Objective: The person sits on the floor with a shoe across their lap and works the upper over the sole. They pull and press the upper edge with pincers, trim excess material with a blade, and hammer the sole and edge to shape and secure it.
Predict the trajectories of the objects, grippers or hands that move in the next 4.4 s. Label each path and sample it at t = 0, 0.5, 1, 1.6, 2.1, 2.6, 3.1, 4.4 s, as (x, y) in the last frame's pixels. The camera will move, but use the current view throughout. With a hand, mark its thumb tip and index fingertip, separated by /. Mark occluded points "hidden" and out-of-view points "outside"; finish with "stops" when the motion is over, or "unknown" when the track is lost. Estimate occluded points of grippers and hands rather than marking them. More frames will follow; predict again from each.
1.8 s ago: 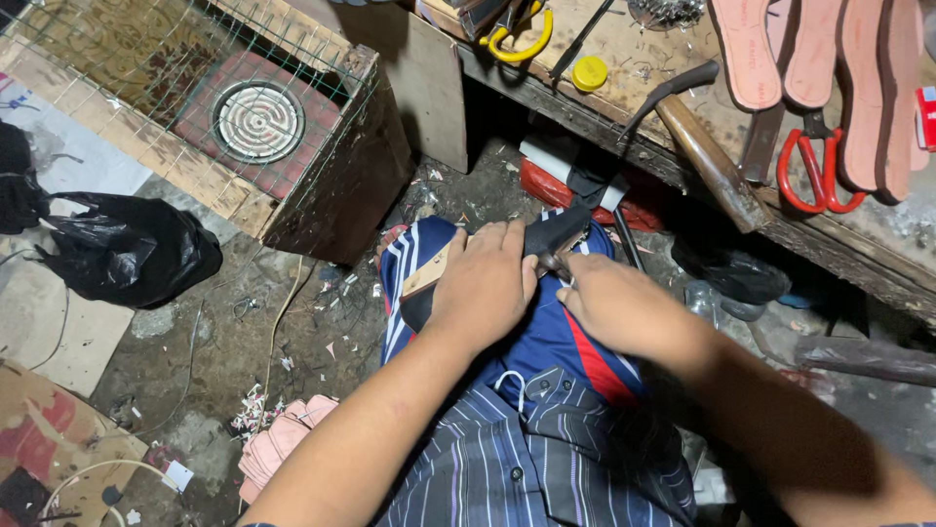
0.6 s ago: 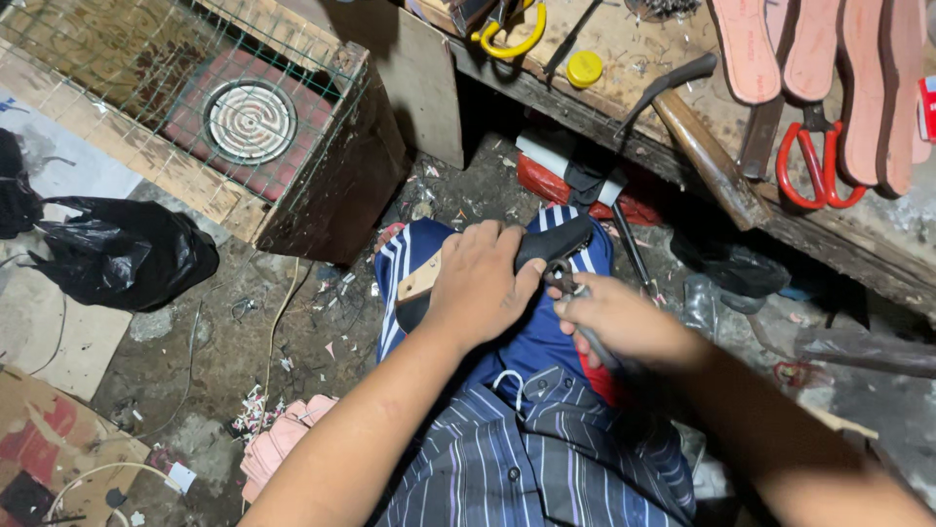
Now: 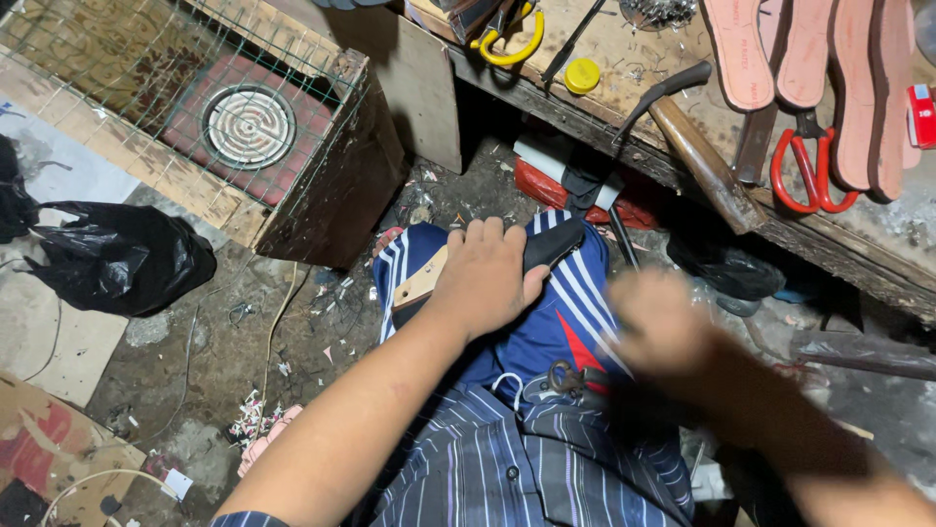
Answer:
black shoe on a wooden last: (490, 268) (515, 281) (522, 281) (504, 283) (509, 274) (513, 276) (515, 288) (500, 277)
cobbler's hammer with wooden handle: (695, 151) (694, 168) (632, 295) (639, 290) (552, 308) (846, 317) (652, 280) (606, 311)
left hand: (540, 274)/(515, 246) (532, 303)/(532, 240) (533, 299)/(539, 236) (470, 310)/(481, 252) (472, 306)/(477, 259) (476, 302)/(476, 246) (480, 333)/(474, 266) (444, 319)/(482, 275)
right hand: (602, 343)/(612, 301) (680, 216)/(704, 179) (627, 336)/(627, 325) (622, 323)/(617, 303) (553, 346)/(571, 321) (713, 305)/(702, 280) (650, 319)/(663, 265) (619, 340)/(622, 290)

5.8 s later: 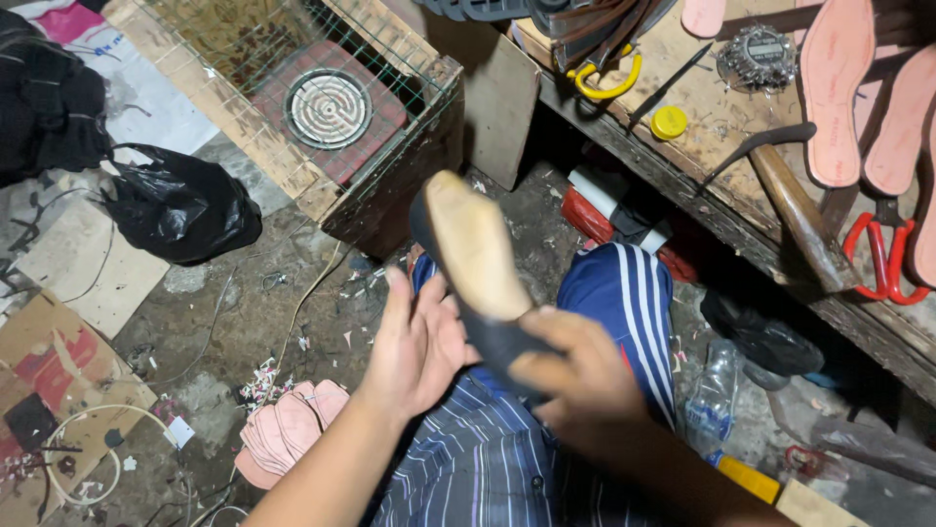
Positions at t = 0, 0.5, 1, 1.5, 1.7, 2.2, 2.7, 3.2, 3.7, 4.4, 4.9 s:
black shoe on a wooden last: (486, 285) (476, 297) (531, 315) (522, 317) (525, 314) (491, 321) (529, 346) (538, 344) (486, 331) (421, 282) (431, 242)
metal pincers with grey handles: (608, 420) (608, 420) (608, 420) (608, 420) (608, 420) (608, 420) (608, 420) (608, 420) (608, 420) (540, 375) (485, 339)
left hand: (392, 282)/(471, 270) (434, 266)/(483, 264) (545, 337)/(512, 275) (550, 352)/(503, 296) (549, 351)/(502, 291) (431, 260)/(510, 266) (496, 299)/(565, 326) (475, 290)/(528, 284) (458, 214)/(478, 242) (327, 182)/(359, 198) (391, 127)/(411, 148)
right hand: (526, 400)/(521, 363) (646, 442)/(645, 417) (595, 279)/(575, 258) (561, 234)/(515, 248) (565, 236)/(516, 247) (533, 331)/(519, 306) (563, 305)/(562, 276) (566, 284)/(532, 282) (584, 357)/(594, 337) (655, 453)/(684, 422) (501, 365)/(471, 314)

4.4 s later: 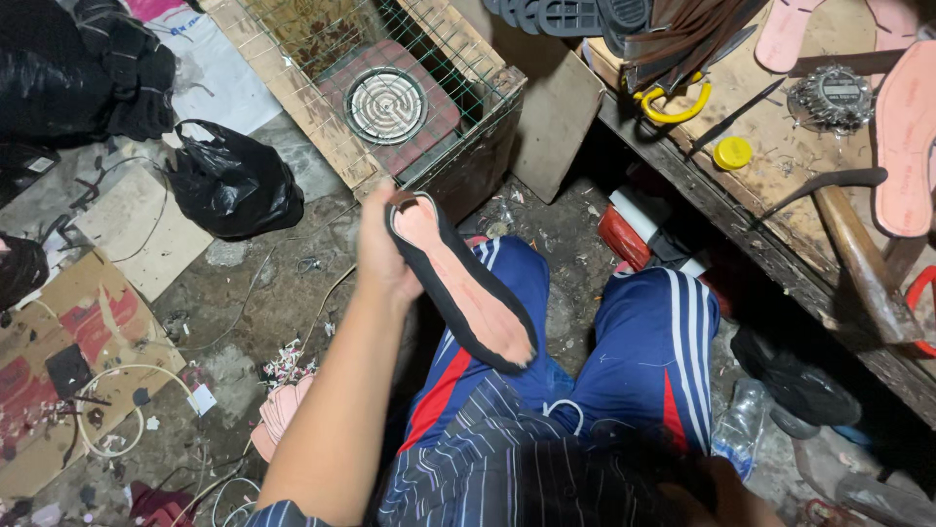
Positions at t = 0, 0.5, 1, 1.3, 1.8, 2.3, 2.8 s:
black shoe on a wooden last: (459, 283) (477, 245) (489, 248) (491, 234) (492, 256) (482, 254) (476, 254)
metal pincers with grey handles: (567, 390) (521, 348) (516, 312) (522, 302) (533, 331) (510, 324) (505, 331)
left hand: (382, 175)/(410, 194) (455, 130)/(470, 151) (487, 173)/(494, 185) (489, 149)/(497, 160) (497, 183)/(494, 195) (482, 175)/(488, 192) (472, 181)/(475, 196)
right hand: (670, 486)/(704, 459) (534, 375)/(507, 321) (533, 295)/(477, 305) (545, 281)/(484, 286) (551, 306)/(489, 301) (489, 323)/(478, 311) (512, 326)/(470, 296)

